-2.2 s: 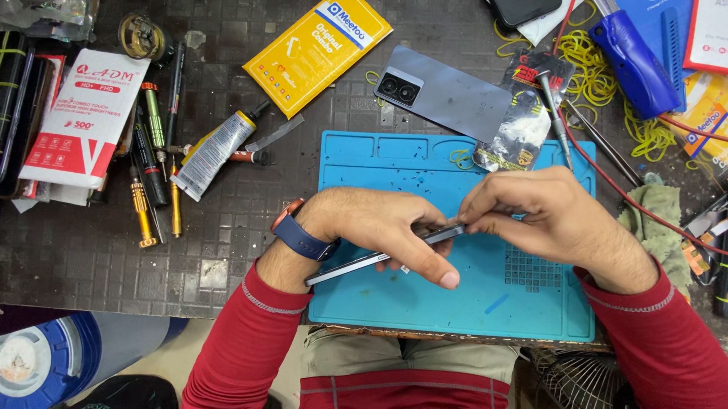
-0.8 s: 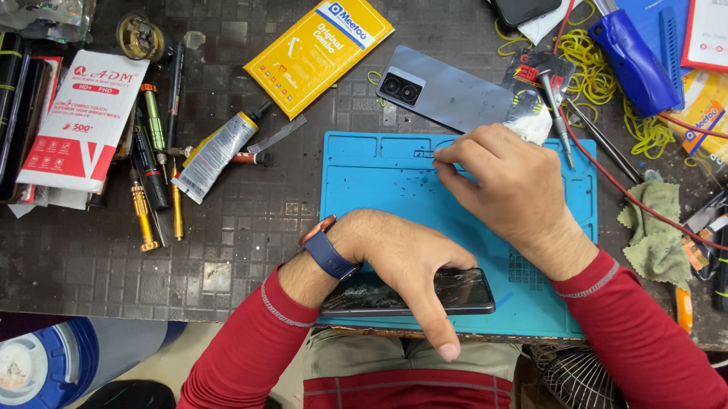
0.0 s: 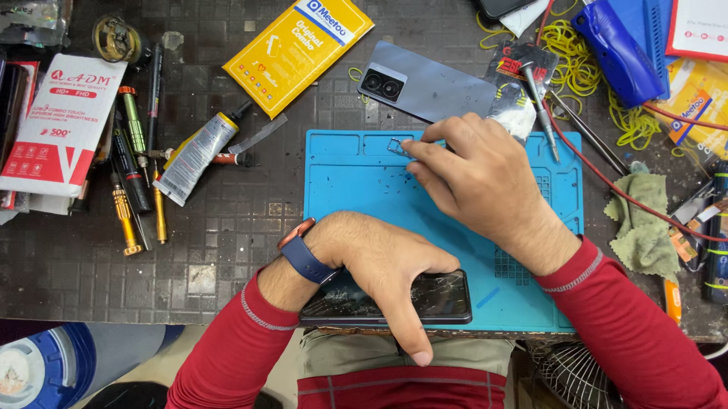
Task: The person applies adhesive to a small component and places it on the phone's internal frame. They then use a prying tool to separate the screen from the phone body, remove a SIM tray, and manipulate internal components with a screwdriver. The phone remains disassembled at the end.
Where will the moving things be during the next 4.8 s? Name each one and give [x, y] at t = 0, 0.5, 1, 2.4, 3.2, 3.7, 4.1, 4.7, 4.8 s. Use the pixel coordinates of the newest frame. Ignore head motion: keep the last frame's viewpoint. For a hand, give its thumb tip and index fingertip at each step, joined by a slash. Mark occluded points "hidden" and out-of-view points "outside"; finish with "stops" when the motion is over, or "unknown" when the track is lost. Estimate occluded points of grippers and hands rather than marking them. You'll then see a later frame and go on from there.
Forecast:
smartphone with cracked screen: [384, 298] [387, 299] [388, 296] [389, 293] [387, 291] [388, 292] [389, 295] [442, 216] [441, 211]
left hand: [413, 364]/[430, 309] [422, 357]/[432, 308] [421, 351]/[426, 305] [424, 345]/[426, 304] [424, 342]/[432, 302] [427, 342]/[432, 304] [427, 347]/[434, 305] [451, 285]/[481, 201] [464, 269]/[482, 172]
right hand: [416, 169]/[410, 149] [430, 191]/[402, 149] [419, 199]/[391, 156] [434, 202]/[412, 151] [440, 206]/[410, 156] [444, 209]/[418, 161] [439, 208]/[414, 152] [513, 212]/[517, 167] [517, 215]/[527, 177]

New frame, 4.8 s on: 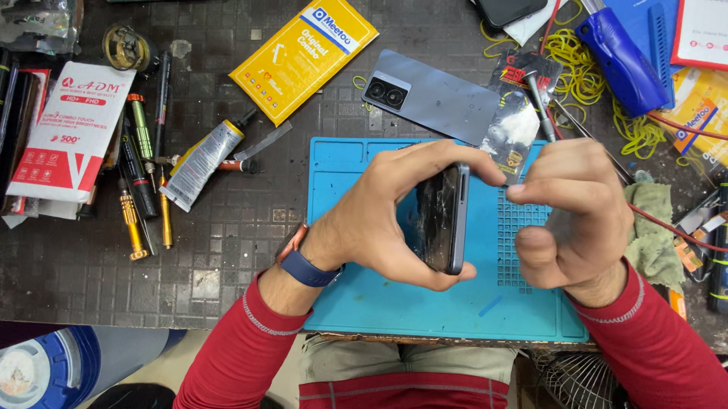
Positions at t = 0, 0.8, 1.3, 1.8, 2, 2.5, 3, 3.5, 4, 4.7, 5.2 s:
smartphone with cracked screen: [441, 218] [416, 217] [413, 221] [418, 225] [425, 228] [433, 234] [435, 224] [444, 236] [444, 246] stops
left hand: [465, 276]/[482, 181] [461, 242]/[499, 163] [460, 245]/[503, 158] [466, 223]/[515, 178] [479, 231]/[532, 204] [497, 249]/[539, 223] [484, 255]/[491, 202] [479, 283]/[483, 228] [471, 303]/[486, 247] [469, 282]/[483, 257] [489, 274]/[478, 275]
right hand: [517, 224]/[528, 185] [498, 228]/[495, 203] [497, 241]/[489, 225] [503, 244]/[502, 237] [514, 256]/[512, 253] [521, 270]/[498, 243] [525, 248]/[500, 226] [511, 270]/[503, 247] [505, 289]/[500, 268] [504, 287]/[513, 272] [514, 289]/[515, 286]

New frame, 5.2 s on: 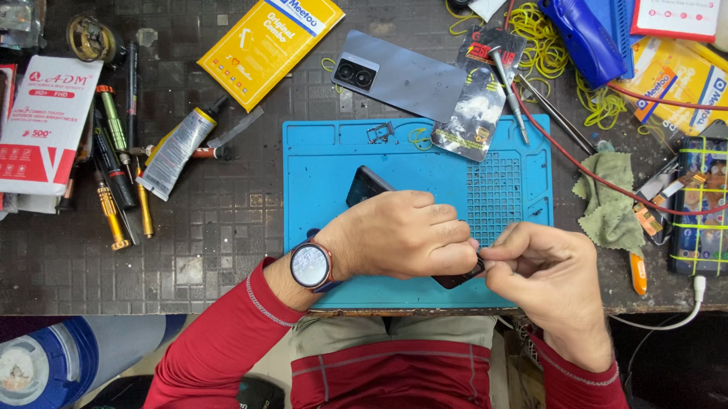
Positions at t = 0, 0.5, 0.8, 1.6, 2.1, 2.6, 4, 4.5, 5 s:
smartphone with cracked screen: [415, 227] [431, 219] [461, 223] [390, 198] [384, 198] [386, 203] [408, 216] [418, 232] [419, 234]
left hand: [462, 249]/[451, 251] [468, 243]/[505, 232] [448, 277]/[478, 186] [410, 173]/[392, 112] [403, 175]/[383, 119] [410, 200]/[379, 124] [430, 246]/[408, 169] [437, 272]/[422, 192] [437, 273]/[421, 187]
right hand: [490, 264]/[491, 261] [472, 285]/[487, 244] [494, 259]/[514, 250] [421, 282]/[426, 265] [415, 284]/[425, 253] [418, 288]/[426, 257] [428, 268]/[442, 236] [436, 267]/[450, 262] [441, 269]/[454, 271]

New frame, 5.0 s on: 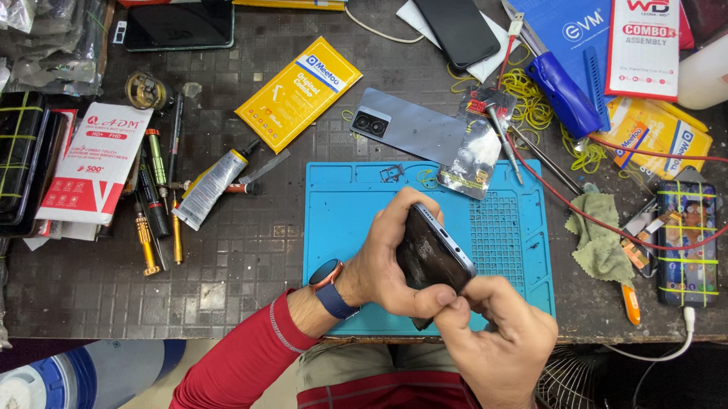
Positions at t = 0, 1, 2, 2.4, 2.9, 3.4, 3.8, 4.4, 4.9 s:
smartphone with cracked screen: [432, 261] [434, 275] [454, 299] [443, 296] [439, 287] [436, 270] [438, 268] [434, 282] [423, 280]
left hand: [451, 296]/[434, 220] [445, 329]/[434, 243] [463, 325]/[468, 266] [460, 325]/[477, 285] [470, 296]/[483, 290] [471, 289]/[483, 293] [474, 286]/[488, 287] [469, 322]/[455, 275] [389, 246]/[384, 227]
right hand: [452, 294]/[464, 296] [471, 303]/[483, 293] [496, 326]/[498, 289] [501, 315]/[503, 289] [502, 316]/[506, 304] [503, 313]/[505, 304] [510, 305]/[513, 303] [491, 319]/[492, 306] [479, 322]/[474, 306]

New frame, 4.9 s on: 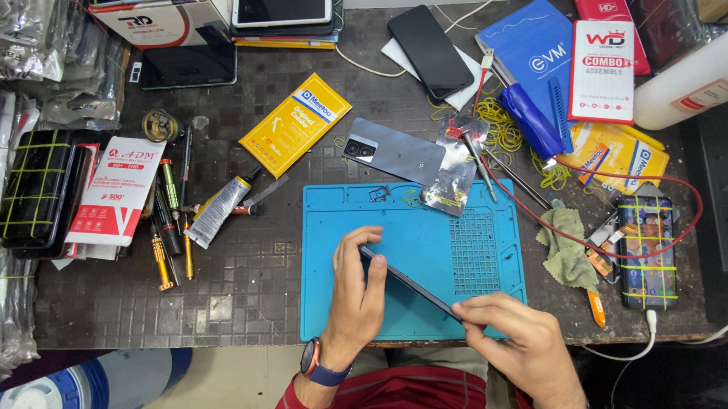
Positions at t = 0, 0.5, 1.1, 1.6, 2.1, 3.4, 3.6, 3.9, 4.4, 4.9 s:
smartphone with cracked screen: [414, 286] [414, 284] [414, 284] [412, 283] [413, 283] [402, 247] [401, 249] [383, 246] [387, 249] [389, 253]
left hand: [381, 256]/[376, 238] [386, 255]/[385, 245] [386, 255]/[383, 247] [386, 257]/[383, 249] [386, 257]/[384, 249] [425, 289]/[394, 225] [424, 287]/[389, 220] [402, 274]/[378, 217] [406, 275]/[386, 226] [401, 285]/[387, 227]
right hand: [467, 325]/[462, 310] [465, 323]/[453, 297] [449, 317]/[447, 298] [442, 308]/[438, 290] [440, 305]/[442, 291] [426, 293]/[432, 279] [424, 293]/[430, 275] [419, 307]/[416, 280] [426, 298]/[427, 283] [420, 302]/[425, 278]

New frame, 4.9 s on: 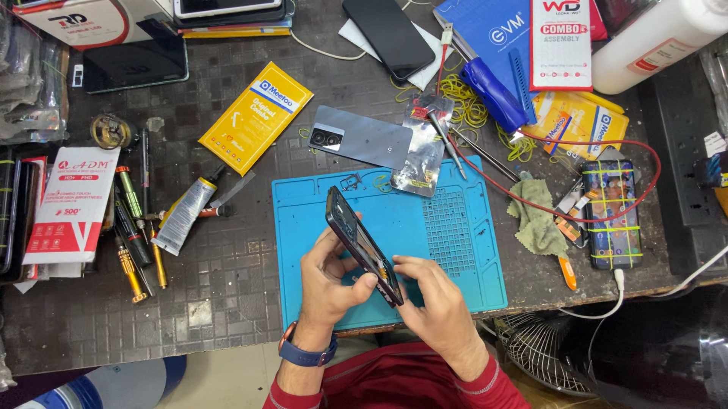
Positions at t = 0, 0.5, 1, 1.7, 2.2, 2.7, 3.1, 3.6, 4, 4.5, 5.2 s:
smartphone with cracked screen: [363, 245] [365, 244] [369, 244] [367, 242] [367, 243] [372, 241] [375, 245] [377, 250] [382, 254] [383, 257] [387, 259]
left hand: [376, 277]/[359, 219] [373, 271]/[361, 224] [377, 275]/[361, 220] [380, 270]/[352, 216] [379, 272]/[353, 218] [393, 282]/[361, 221] [392, 280]/[360, 222] [398, 281]/[357, 224] stops
right hand: [398, 290]/[401, 266] [398, 286]/[398, 258] [398, 287]/[396, 259] [397, 300]/[395, 279] [399, 295]/[397, 277] [396, 274]/[406, 242] [395, 275]/[403, 243] [399, 273]/[407, 249] [403, 276]/[412, 259] [405, 284]/[415, 261] [415, 284]/[425, 270]

